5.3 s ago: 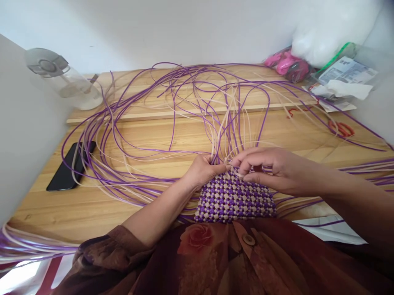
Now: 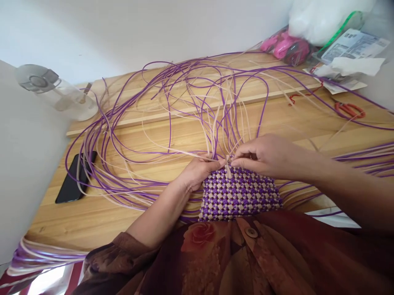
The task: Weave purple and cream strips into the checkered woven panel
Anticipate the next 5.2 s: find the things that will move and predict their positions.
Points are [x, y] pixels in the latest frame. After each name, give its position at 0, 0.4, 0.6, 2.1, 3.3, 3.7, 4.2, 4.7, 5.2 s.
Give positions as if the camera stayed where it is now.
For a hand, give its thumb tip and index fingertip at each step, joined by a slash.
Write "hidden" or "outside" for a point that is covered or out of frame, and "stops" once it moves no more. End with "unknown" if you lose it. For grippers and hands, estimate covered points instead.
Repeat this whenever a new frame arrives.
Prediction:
cream weaving strip: [228, 166] [230, 164] [231, 156] [232, 179] [229, 132] [226, 151] [229, 154] hidden hidden
left hand: [230, 163]/[227, 164] [230, 163]/[224, 166] [228, 165]/[221, 172] [228, 163]/[221, 169] [230, 163]/[224, 167] [232, 168]/[231, 167] [237, 168]/[231, 165] stops
right hand: [233, 161]/[238, 165] [228, 161]/[227, 161] [227, 160]/[230, 162] [236, 191]/[242, 196] [230, 116]/[230, 119] [222, 141]/[226, 150] [235, 152]/[227, 151] [241, 154]/[244, 159] [250, 146]/[240, 146]

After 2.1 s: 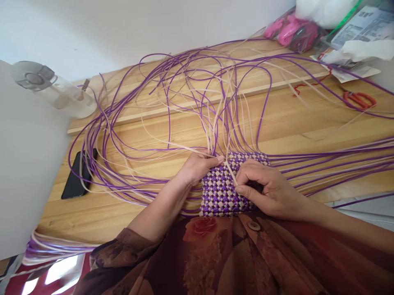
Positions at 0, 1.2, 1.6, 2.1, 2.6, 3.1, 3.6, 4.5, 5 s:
cream weaving strip: [232, 175] [230, 127] [227, 147] [229, 149] hidden hidden hidden hidden hidden
purple weaving strip: hidden hidden hidden hidden [239, 139] [241, 139] [231, 154] [233, 151] [257, 143]
left hand: [228, 159]/[221, 165] [230, 159]/[224, 163] [232, 164]/[231, 163] [237, 163]/[232, 161] [239, 164]/[234, 160] [237, 163]/[232, 161] [242, 161]/[236, 161] [243, 162]/[225, 162] [240, 161]/[228, 166]
right hand: [236, 187]/[242, 192] [231, 110]/[231, 113] [222, 136]/[227, 145] [236, 147]/[228, 146] [241, 149]/[245, 154] [251, 141]/[240, 141] [233, 172]/[226, 151] [236, 156]/[236, 157] unknown

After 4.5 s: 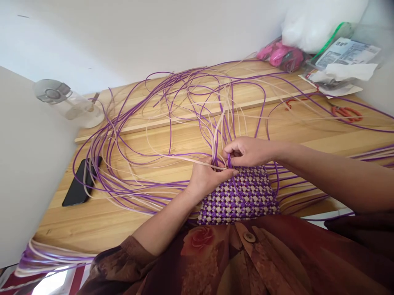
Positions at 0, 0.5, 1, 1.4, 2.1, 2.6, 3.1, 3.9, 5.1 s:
purple weaving strip: [230, 160] [252, 152] [284, 142] [230, 162] [238, 161] [241, 179] [243, 182] [242, 182] [281, 161]
left hand: [240, 170]/[223, 171] [236, 169]/[226, 175] [235, 169]/[225, 173] [234, 171]/[227, 174] [240, 169]/[233, 171] [234, 165]/[229, 169] [230, 163]/[234, 175] [236, 163]/[234, 159] [237, 160]/[236, 158]

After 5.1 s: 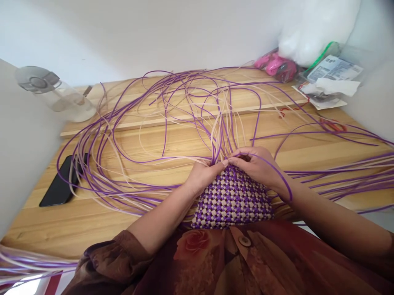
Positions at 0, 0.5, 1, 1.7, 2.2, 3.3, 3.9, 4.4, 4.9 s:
purple weaving strip: [274, 167] hidden hidden [232, 162] [226, 158] hidden [212, 167] [199, 160] [229, 173]
left hand: [232, 164]/[231, 162] [234, 169]/[226, 172] [234, 169]/[228, 170] [235, 169]/[231, 168] [234, 169]/[227, 170] [232, 169]/[225, 170] [234, 170]/[230, 164] [228, 163]/[224, 159] [228, 168]/[226, 166]

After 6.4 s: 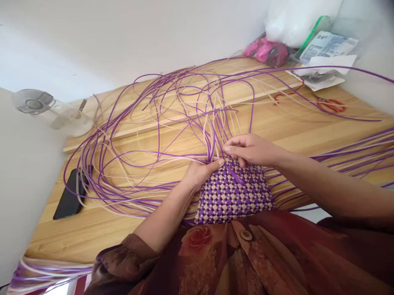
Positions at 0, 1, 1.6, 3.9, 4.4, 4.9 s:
cream weaving strip: hidden [226, 142] [229, 147] hidden hidden [239, 146]
left hand: [227, 161]/[224, 159] [229, 165]/[225, 164] [229, 164]/[226, 159] [229, 164]/[219, 169] stops
right hand: [223, 153]/[229, 158] [229, 142]/[226, 143] [233, 149]/[228, 151] unknown

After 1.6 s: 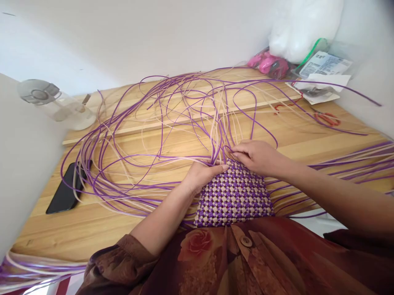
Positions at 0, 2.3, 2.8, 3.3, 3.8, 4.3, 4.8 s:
cream weaving strip: [231, 152] hidden hidden [242, 150] [220, 158] [219, 153] [230, 163]
left hand: [231, 167]/[227, 163] [230, 167]/[220, 172] [230, 167]/[220, 170] [231, 167]/[222, 170] [232, 168]/[225, 169] [233, 168]/[225, 167] [229, 161]/[222, 163]

